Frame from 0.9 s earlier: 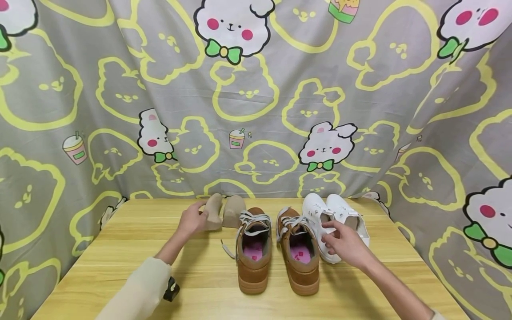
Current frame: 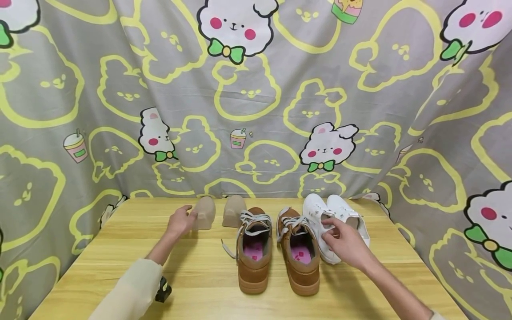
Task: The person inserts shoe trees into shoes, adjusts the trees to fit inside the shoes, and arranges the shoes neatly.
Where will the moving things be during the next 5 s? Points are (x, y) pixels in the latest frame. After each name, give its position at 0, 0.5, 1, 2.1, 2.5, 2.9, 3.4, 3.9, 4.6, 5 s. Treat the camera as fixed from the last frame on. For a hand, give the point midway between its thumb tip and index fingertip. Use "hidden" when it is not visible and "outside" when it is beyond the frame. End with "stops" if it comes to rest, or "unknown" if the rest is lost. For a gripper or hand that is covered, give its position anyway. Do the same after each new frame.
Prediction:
beige shoe tree: (204, 212) (205, 212) (205, 211) (202, 208) (203, 207) (205, 207) (206, 208) (208, 209) (222, 211) (236, 222)
left hand: (192, 210) (202, 214) (202, 216) (194, 209) (193, 207) (196, 208) (197, 209) (197, 210) (209, 210) (220, 219)
right hand: (324, 231) (309, 224) (288, 221) (266, 227) (262, 229) (260, 234) (262, 241) stops

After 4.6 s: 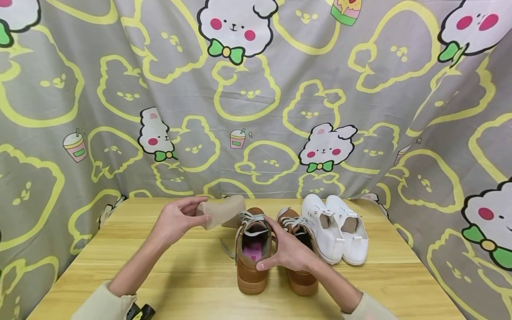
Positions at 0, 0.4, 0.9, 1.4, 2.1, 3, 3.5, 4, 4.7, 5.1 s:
beige shoe tree: (222, 211) (235, 222) (246, 244) (247, 243) (248, 242) (251, 240) (254, 240) stops
left hand: (208, 209) (219, 219) (233, 236) (239, 236) (240, 237) (250, 238) (264, 238) (256, 236) (255, 232) (256, 230)

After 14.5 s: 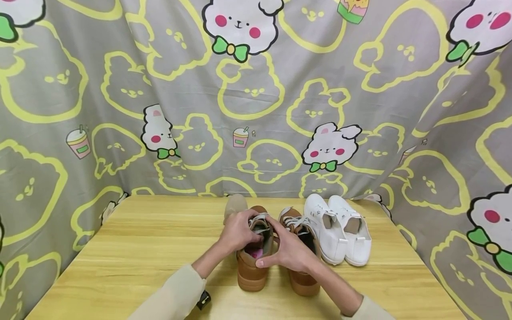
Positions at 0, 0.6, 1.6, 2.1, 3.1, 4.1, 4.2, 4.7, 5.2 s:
left hand: (262, 230) (262, 231) (261, 230) (251, 227) (235, 207) (235, 212) (235, 212) (229, 211) (224, 208)

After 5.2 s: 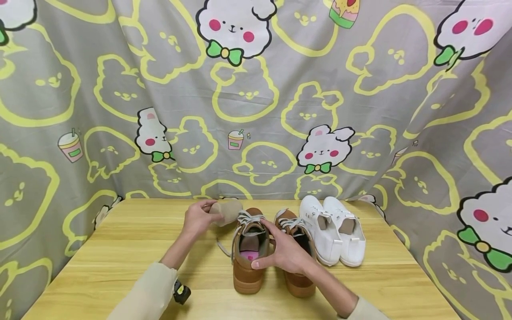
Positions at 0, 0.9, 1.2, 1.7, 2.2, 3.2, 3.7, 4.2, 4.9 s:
beige shoe tree: (226, 212) (230, 210) (236, 210) (234, 210) (237, 211) (251, 219) (267, 231) (289, 250) (294, 248)
left hand: (219, 211) (220, 205) (225, 206) (223, 207) (225, 206) (238, 213) (254, 224) (278, 241) (286, 240)
right hand: (256, 241) (257, 242) (257, 241) (265, 231) (294, 229) (302, 248) stops

